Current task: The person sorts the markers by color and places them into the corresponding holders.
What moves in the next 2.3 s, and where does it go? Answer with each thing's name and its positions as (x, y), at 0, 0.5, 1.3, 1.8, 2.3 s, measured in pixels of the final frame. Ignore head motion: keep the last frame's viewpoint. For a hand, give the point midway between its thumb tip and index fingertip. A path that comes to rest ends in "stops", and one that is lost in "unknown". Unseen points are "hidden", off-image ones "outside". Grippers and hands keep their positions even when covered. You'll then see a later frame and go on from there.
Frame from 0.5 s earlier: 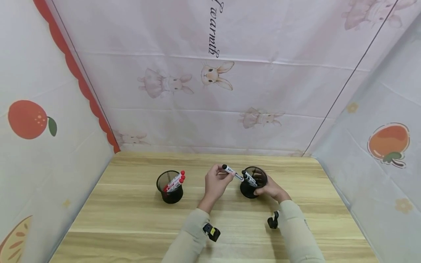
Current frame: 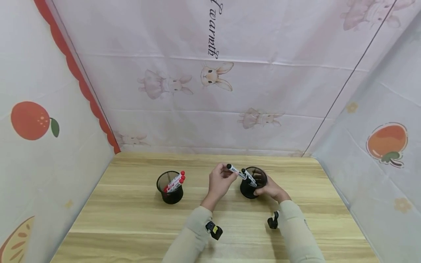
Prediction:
white marker with black cap: (237, 172) (243, 174) (248, 179) stops
left hand: (232, 170) (236, 170) (241, 176) stops

